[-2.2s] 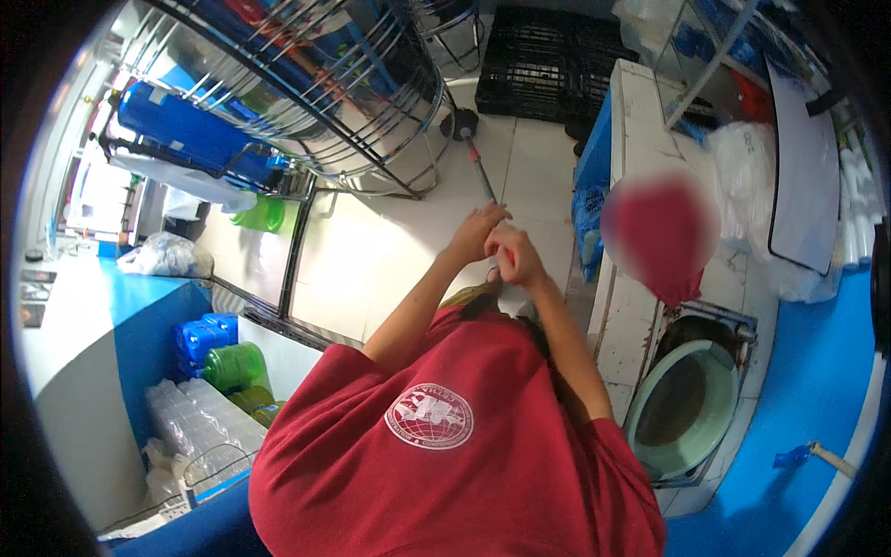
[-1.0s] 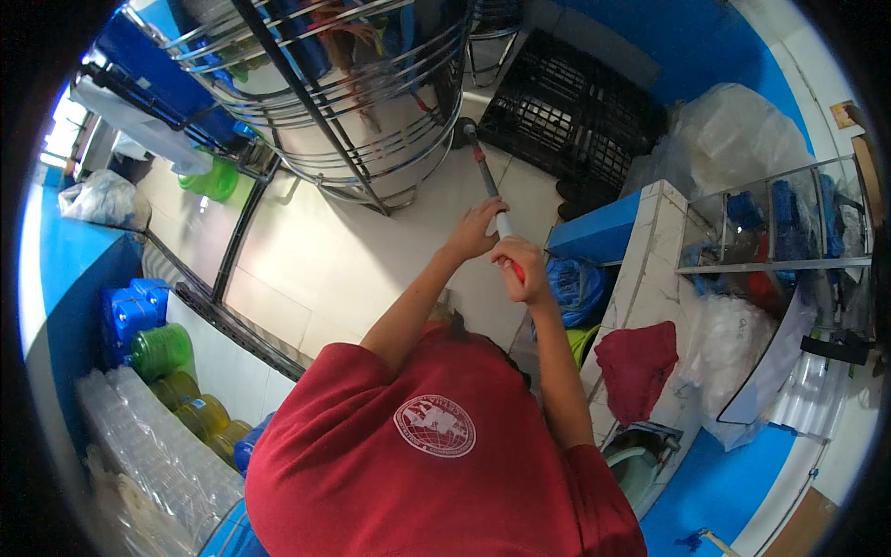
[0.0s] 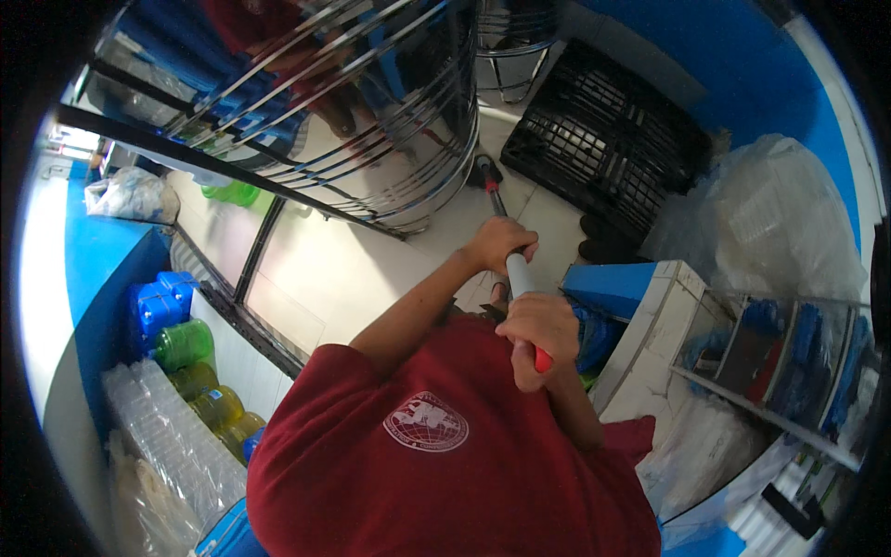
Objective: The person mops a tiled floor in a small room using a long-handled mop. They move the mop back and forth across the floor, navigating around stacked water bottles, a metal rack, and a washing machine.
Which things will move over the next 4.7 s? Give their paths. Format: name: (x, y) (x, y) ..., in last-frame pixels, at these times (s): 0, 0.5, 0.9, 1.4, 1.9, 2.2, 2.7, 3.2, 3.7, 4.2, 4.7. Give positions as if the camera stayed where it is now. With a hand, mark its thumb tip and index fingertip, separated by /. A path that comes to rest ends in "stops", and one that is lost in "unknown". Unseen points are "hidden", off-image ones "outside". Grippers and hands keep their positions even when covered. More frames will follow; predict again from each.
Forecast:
long-handled grey and red mop: (503, 220) (566, 192) (547, 201) (503, 253) (451, 326) (442, 410) (450, 488) (382, 464) (348, 448) (410, 466) (337, 402)
left hand: (525, 259)/(520, 251) (569, 235)/(554, 236) (554, 233)/(538, 236) (516, 298)/(509, 291) (474, 350)/(462, 348) (475, 411)/(461, 410) (493, 456)/(501, 445) (416, 447)/(423, 439) (374, 430)/(380, 420) (447, 442)/(453, 434) (360, 373)/(348, 363)
right hand: (519, 341)/(506, 329) (596, 335)/(598, 318) (555, 314)/(560, 303) (494, 374)/(494, 372) (429, 440)/(424, 436) (423, 511)/(416, 509) outside outside (434, 539)/(418, 527) outside (392, 481)/(386, 483)

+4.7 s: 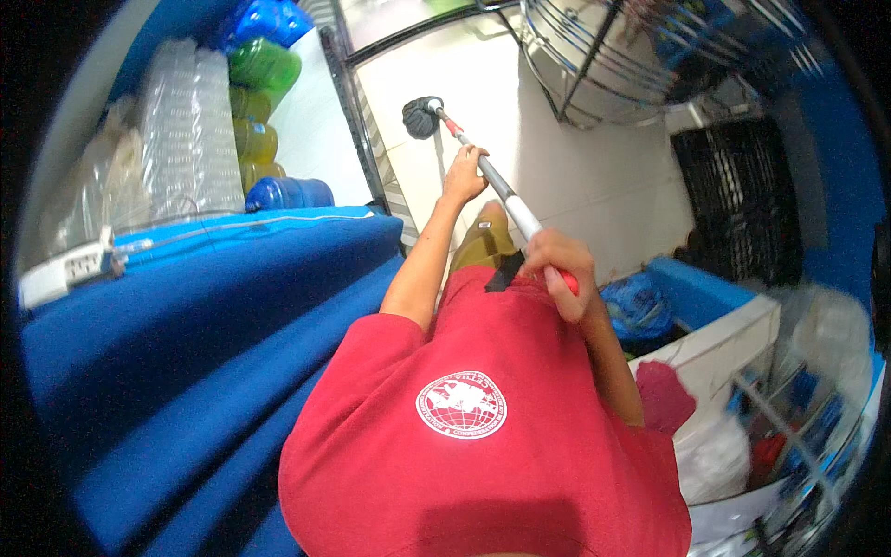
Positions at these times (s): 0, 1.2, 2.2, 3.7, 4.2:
long-handled grey and red mop: (484, 164) (408, 15) (522, 184) (457, 199) (552, 223)
left hand: (489, 172)/(484, 155) (421, 13)/(418, 20) (518, 188)/(522, 194) (472, 167)/(473, 169) (544, 209)/(545, 211)

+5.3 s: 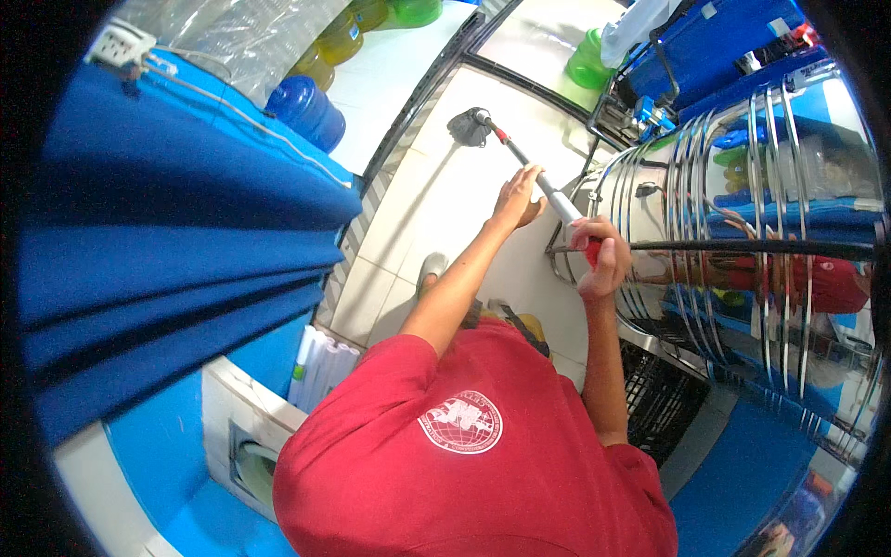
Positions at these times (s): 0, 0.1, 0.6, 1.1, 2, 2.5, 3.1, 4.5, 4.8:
long-handled grey and red mop: (529, 167) (509, 150) (446, 143) (420, 294) (439, 311) (473, 155) (478, 214) (463, 222) (438, 148)
left hand: (542, 197)/(541, 172) (523, 187)/(525, 162) (467, 167)/(462, 155) (452, 301)/(445, 291) (435, 337)/(438, 333) (475, 177)/(478, 175) (482, 241)/(489, 237) (460, 241)/(472, 240) (441, 175)/(445, 173)
right hand: (609, 240)/(580, 236) (571, 223)/(546, 223) (412, 229)/(406, 215) (396, 449)/(388, 404) (450, 512)/(466, 503) (508, 251)/(491, 231) (498, 393)/(486, 354) (495, 386)/(493, 359) (464, 252)/(456, 230)

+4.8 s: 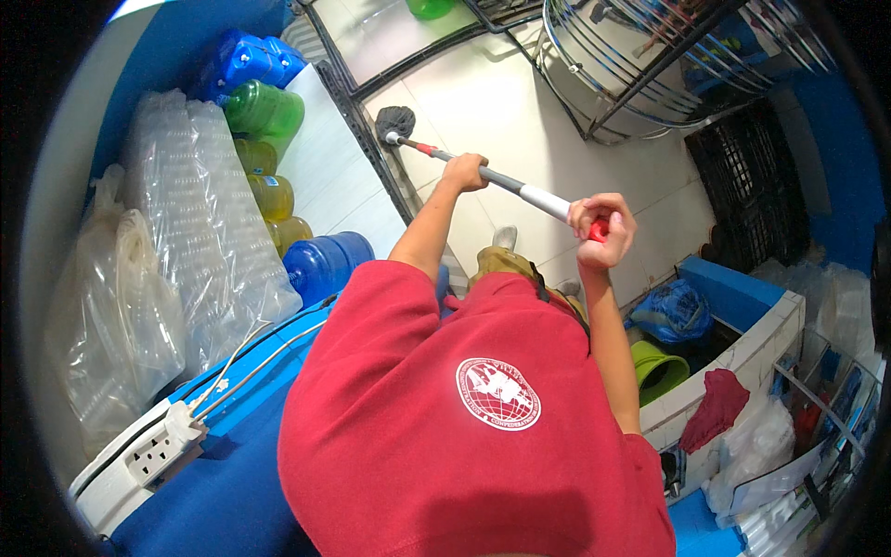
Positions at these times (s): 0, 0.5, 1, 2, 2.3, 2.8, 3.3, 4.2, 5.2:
long-handled grey and red mop: (473, 167) (552, 188) (684, 310) (520, 207) (575, 212) (681, 344) (662, 311) (476, 174) (641, 291)
left hand: (483, 180)/(482, 176) (557, 196)/(556, 189) (686, 323)/(684, 315) (511, 205)/(509, 200) (578, 222)/(578, 215) (678, 360)/(673, 350) (657, 323)/(655, 316) (489, 188)/(483, 167) (640, 296)/(637, 291)
right hand: (617, 216)/(592, 208) (724, 288)/(706, 276) (815, 431)/(817, 409) (661, 254)/(644, 254) (756, 290)/(741, 284) (791, 479)/(794, 462) (800, 431)/(801, 410) (590, 226)/(576, 225) (779, 397)/(778, 389)

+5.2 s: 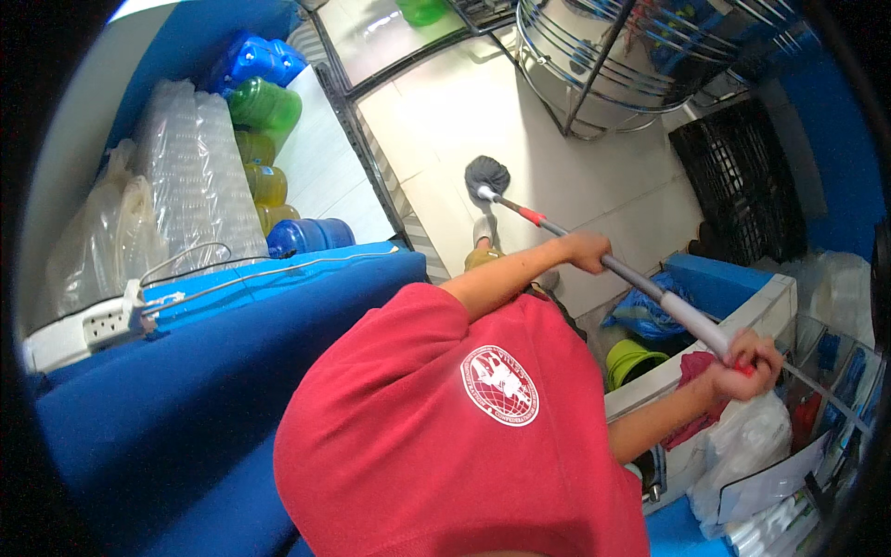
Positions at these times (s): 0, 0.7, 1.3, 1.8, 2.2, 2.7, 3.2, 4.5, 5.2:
long-handled grey and red mop: (590, 251) (412, 147) (532, 174) (643, 315) (619, 267) (527, 107) (510, 100) (543, 180) (415, 117)
left hand: (601, 269)/(599, 264) (429, 159)/(431, 156) (559, 203)/(555, 192) (638, 334)/(638, 324) (605, 280)/(608, 273) (552, 153)/(554, 128) (537, 146)/(540, 129) (543, 192)/(537, 192) (438, 136)/(438, 128)
right hand: (762, 360)/(759, 348) (492, 175)/(475, 174) (711, 231)/(681, 215) (759, 483)/(763, 460) (721, 436)/(707, 420) (592, 174)/(576, 173) (559, 175)/(547, 179) (709, 233)/(688, 238) (504, 116)/(489, 115)

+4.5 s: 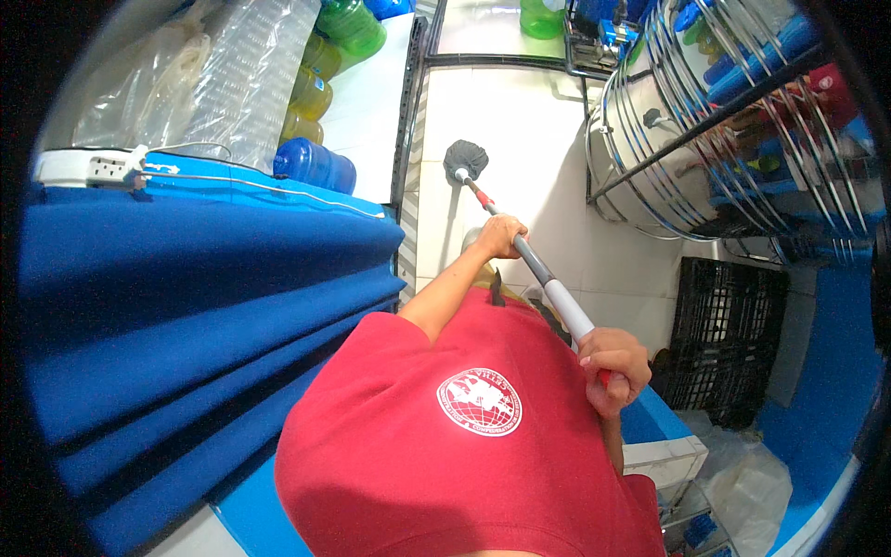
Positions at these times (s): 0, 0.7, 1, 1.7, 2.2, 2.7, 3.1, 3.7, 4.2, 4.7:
long-handled grey and red mop: (514, 237) (451, 119) (464, 138) (542, 261) (486, 177) (463, 106) (535, 198) (531, 161) (528, 88) (606, 144)
left hand: (522, 244)/(517, 241) (467, 143)/(472, 136) (486, 164)/(487, 160) (559, 281)/(559, 276) (503, 201)/(505, 174) (492, 166)/(476, 132) (553, 241)/(555, 236) (532, 192)/(535, 188) (541, 133)/(545, 106) (604, 161)/(602, 150)
right hand: (608, 375)/(588, 366) (511, 164)/(498, 156) (528, 205)/(510, 193) (684, 411)/(673, 394) (583, 252)/(568, 253) (589, 162)/(572, 158) (735, 367)/(720, 344) (673, 276)/(663, 271) (601, 127)/(587, 123) (774, 164)/(753, 150)

